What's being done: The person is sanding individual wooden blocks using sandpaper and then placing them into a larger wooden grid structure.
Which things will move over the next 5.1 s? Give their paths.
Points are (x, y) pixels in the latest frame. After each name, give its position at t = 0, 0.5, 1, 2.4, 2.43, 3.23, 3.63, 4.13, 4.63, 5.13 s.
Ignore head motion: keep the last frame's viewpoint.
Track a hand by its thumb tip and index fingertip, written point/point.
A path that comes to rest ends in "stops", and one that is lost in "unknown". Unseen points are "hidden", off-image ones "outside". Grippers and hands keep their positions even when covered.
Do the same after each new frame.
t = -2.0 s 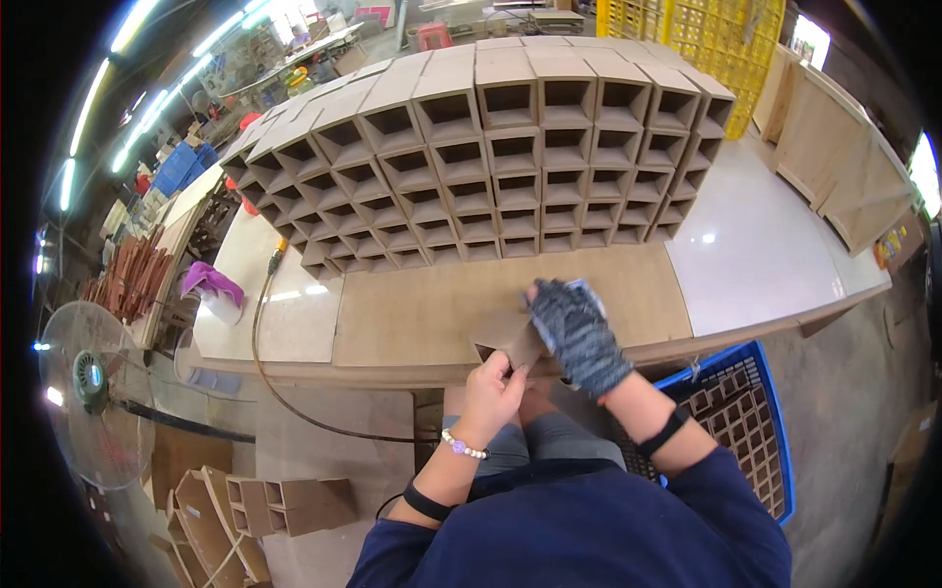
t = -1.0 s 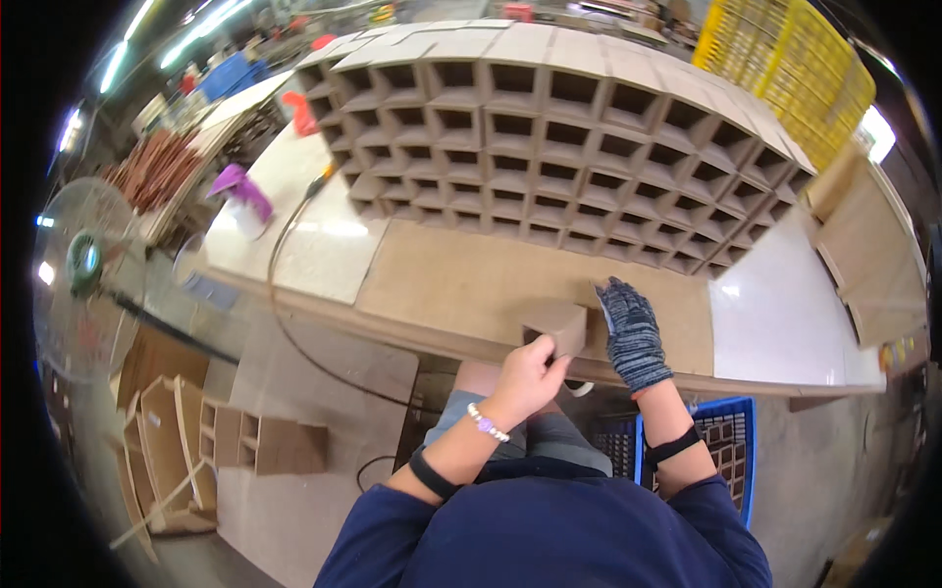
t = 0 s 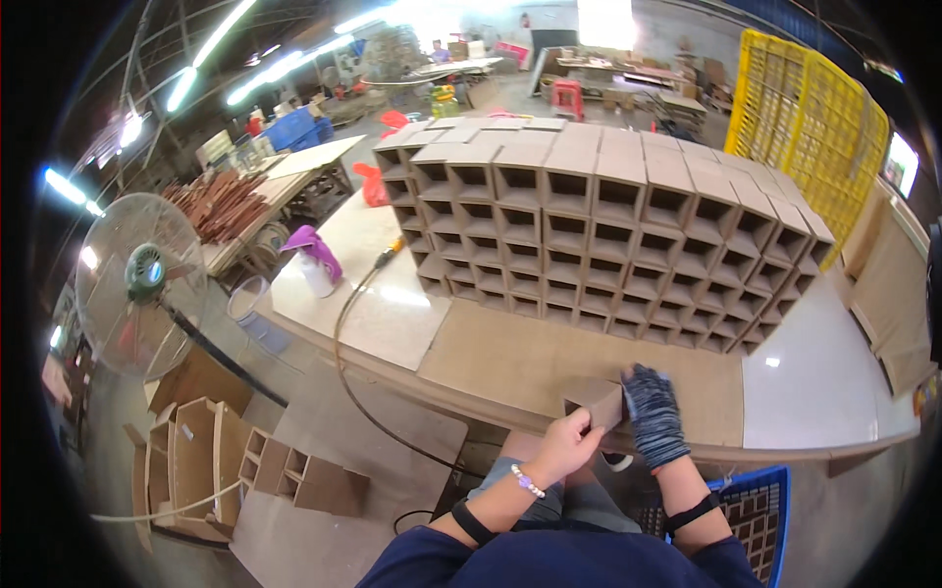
blue and white sandpaper sheet: (633, 387) (623, 397) (637, 378) (626, 390) (637, 389) (645, 382) (651, 380) (609, 392) (635, 381) (618, 396)
left hand: (601, 429)/(595, 428) (608, 431)/(600, 427) (604, 431)/(592, 433) (597, 434)/(591, 428) (598, 434)/(592, 427) (595, 436)/(594, 427) (595, 424)/(593, 403) (599, 422)/(597, 389) (595, 426)/(592, 410) (598, 433)/(591, 422)
right hand: (623, 397)/(619, 382) (613, 411)/(609, 387) (628, 394)/(624, 367) (598, 416)/(597, 393) (612, 403)/(611, 383) (628, 397)/(625, 375) (644, 394)/(640, 366) (603, 411)/(598, 381) (624, 389)/(620, 363) (606, 404)/(600, 376)

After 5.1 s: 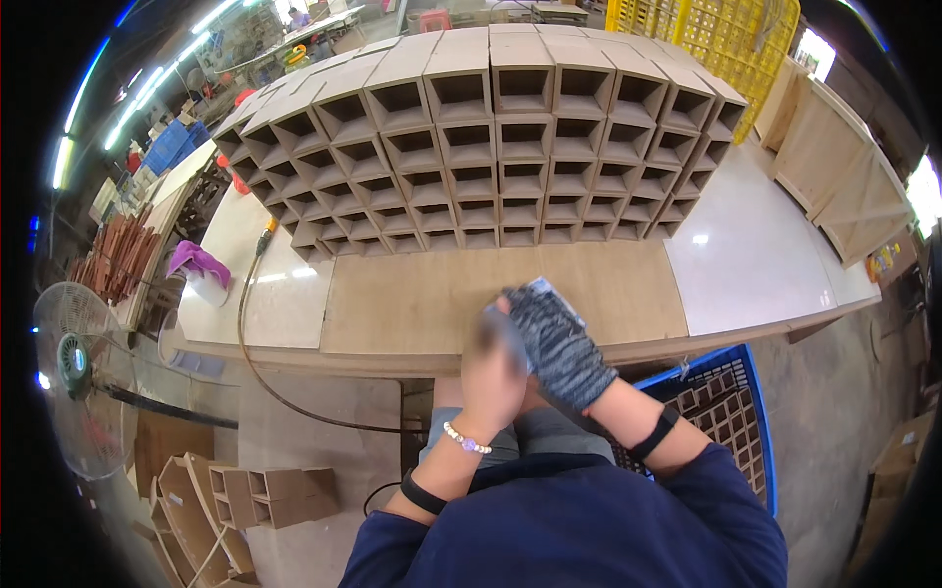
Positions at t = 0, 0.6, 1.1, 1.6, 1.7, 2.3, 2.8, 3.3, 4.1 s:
hollow square wooden block: (493, 329) (492, 324) (492, 330) (493, 326) (487, 329) (486, 348) (489, 355) (508, 355) (492, 319)
blue and white sandpaper sheet: (533, 313) (523, 333) (531, 308) (557, 281) (530, 303) (536, 349) (535, 313) (550, 284) (546, 292)
left hand: (523, 358)/(512, 349) (516, 368)/(512, 343) (519, 363)/(510, 347) (504, 345)/(502, 339) (511, 351)/(504, 352) (450, 325)/(476, 320) (463, 319)/(478, 329) (475, 320)/(488, 331) (471, 333)/(478, 312)
right hand: (523, 325)/(507, 296) (510, 348)/(496, 323) (534, 323)/(519, 294) (561, 301)/(557, 255) (519, 337)/(500, 301) (528, 396)/(494, 379) (526, 358)/(496, 337) (536, 334)/(510, 309) (541, 304)/(530, 270)

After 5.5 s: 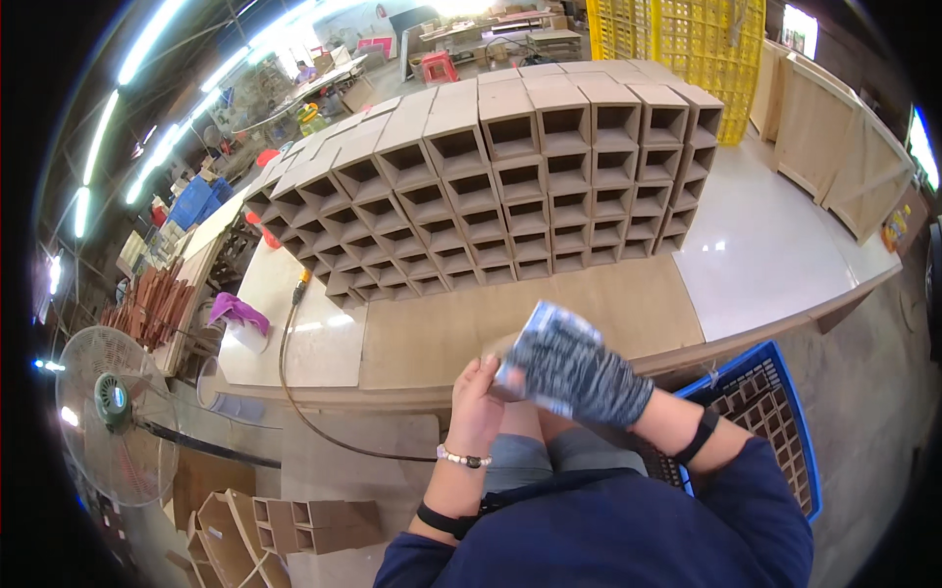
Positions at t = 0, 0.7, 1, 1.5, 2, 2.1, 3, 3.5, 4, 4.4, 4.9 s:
hollow square wooden block: (502, 367) (500, 370) (508, 374) (491, 357) (498, 368) (503, 372) (488, 366) (477, 356) (487, 365) (491, 372) (491, 377)
blue and white sandpaper sheet: (546, 348) (545, 347) (542, 324) (533, 360) (541, 318) (562, 321) (562, 316) (539, 342) stops
left hand: (491, 362)/(503, 352) (492, 369)/(504, 349) (497, 384)/(500, 352) (495, 390)/(491, 363) (485, 393)/(480, 360) (482, 394)/(479, 360) (460, 392)/(460, 356) (450, 373)/(469, 346) (462, 374)/(487, 350) (464, 378)/(490, 356) (465, 383)/(491, 359)
right hand: (542, 380)/(514, 362) (542, 367)/(521, 345) (553, 355)/(533, 322) (530, 386)/(504, 360) (540, 363)/(522, 332) (554, 338)/(541, 303) (582, 330)/(554, 294) (546, 375)/(522, 358) (538, 372)/(515, 355) (535, 375)/(511, 354) (538, 384)/(512, 368)

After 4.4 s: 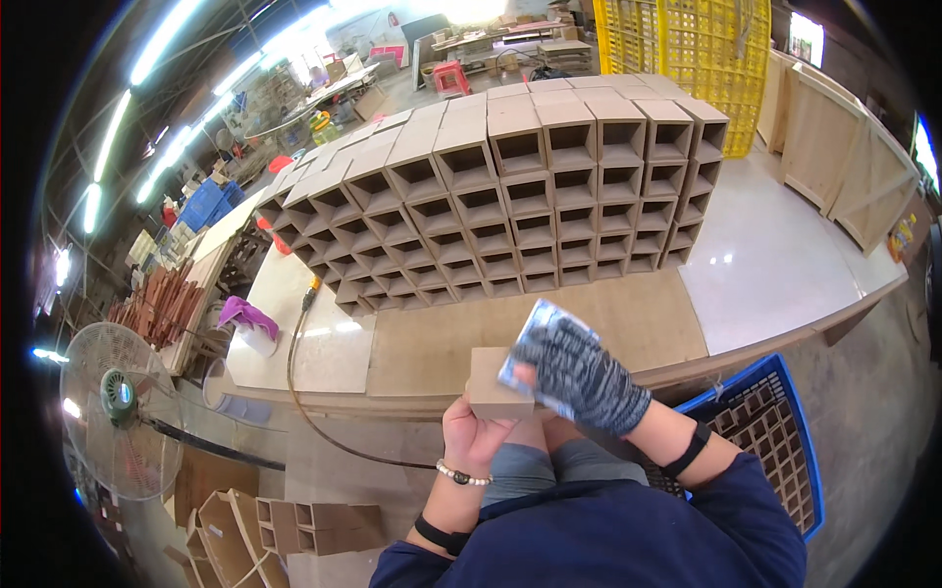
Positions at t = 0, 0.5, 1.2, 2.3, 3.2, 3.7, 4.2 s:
hollow square wooden block: (496, 382) (497, 387) (504, 385) (515, 401) (336, 445) (295, 538) (283, 516)
blue and white sandpaper sheet: (545, 350) (544, 352) (539, 330) (552, 352) (578, 330) (574, 332) (570, 343)
left hand: (469, 387)/(495, 366) (470, 392)/(496, 369) (477, 386)/(503, 362) (491, 391)/(514, 381) (351, 468)/(343, 461) (309, 541)/(308, 541) (276, 501)/(264, 497)
right hand: (539, 386)/(516, 365) (542, 395)/(517, 379) (539, 367)/(517, 346) (551, 382)/(527, 365) (590, 341)/(567, 319) (596, 340)/(565, 320) (579, 351)/(559, 331)

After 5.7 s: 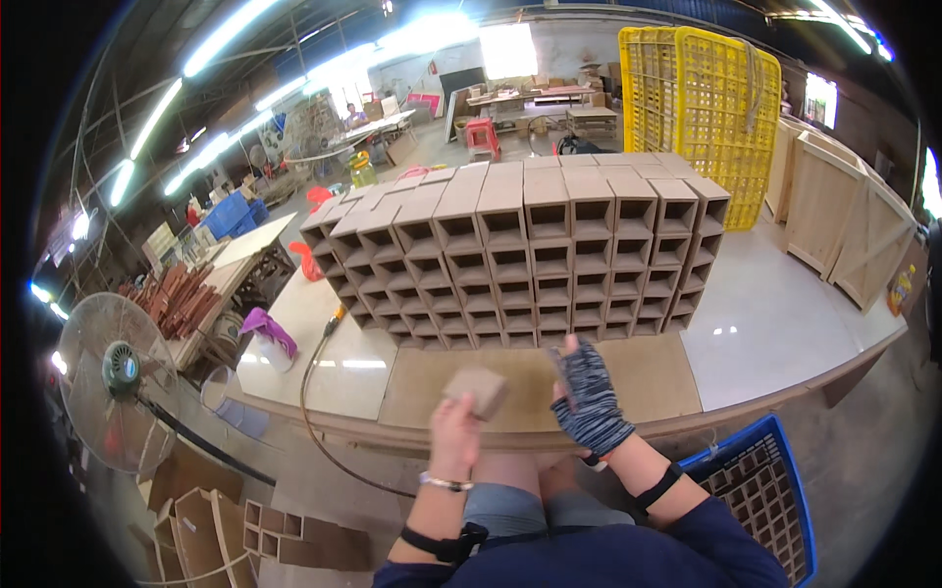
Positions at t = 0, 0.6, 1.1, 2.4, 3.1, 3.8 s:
hollow square wooden block: (477, 391) (527, 410) (542, 408) (532, 401) stops
blue and white sandpaper sheet: (562, 373) (564, 392) (587, 375) (574, 383) (564, 385) (570, 395)
left hand: (460, 394)/(465, 385) (521, 400)/(528, 396) (524, 399)/(529, 397) (521, 400)/(528, 398) (556, 428)/(547, 429) (559, 427)/(550, 431)
right hand: (558, 384)/(564, 349) (551, 402)/(546, 387) (578, 381)/(575, 365) (567, 395)/(554, 378) (557, 399)/(547, 381) (554, 413)/(542, 392)

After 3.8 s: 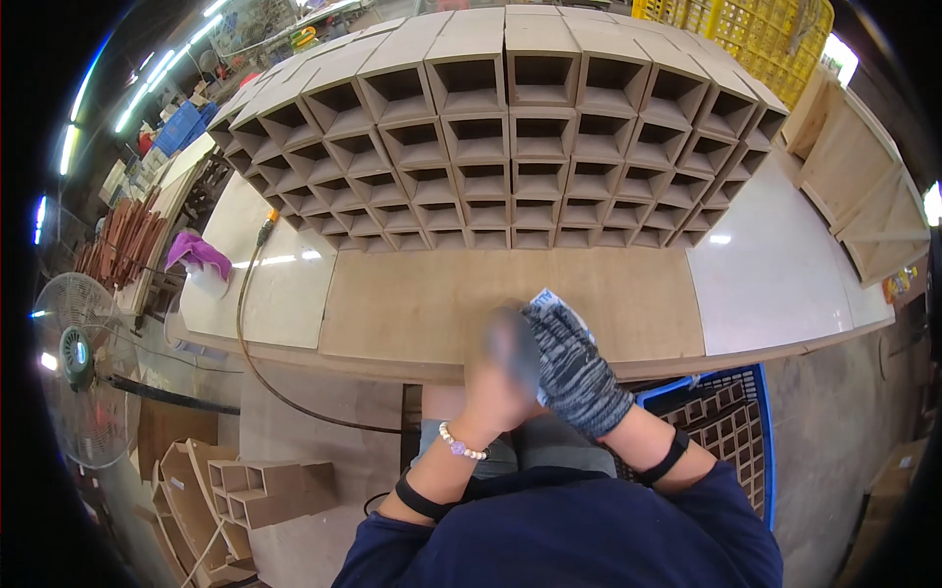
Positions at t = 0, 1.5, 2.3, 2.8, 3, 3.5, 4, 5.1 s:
hollow square wooden block: (497, 338) (509, 332) (504, 335) (503, 340) (507, 342) (486, 331) (512, 335) (516, 334)
blue and white sandpaper sheet: (552, 326) (565, 299) (555, 323) (539, 322) (586, 297) (529, 319) (561, 299) (576, 299)
left hand: (536, 365)/(525, 369) (527, 365)/(515, 343) (531, 372)/(525, 358) (528, 378)/(520, 354) (517, 364)/(507, 339) (516, 366)/(505, 335) (527, 373)/(517, 344) (530, 375)/(525, 353)
right hand: (530, 349)/(515, 321) (548, 313)/(537, 288) (537, 341)/(524, 310) (543, 342)/(522, 313) (592, 311)/(585, 268) (527, 337)/(504, 305) (554, 311)/(547, 281) (560, 310)/(554, 283)

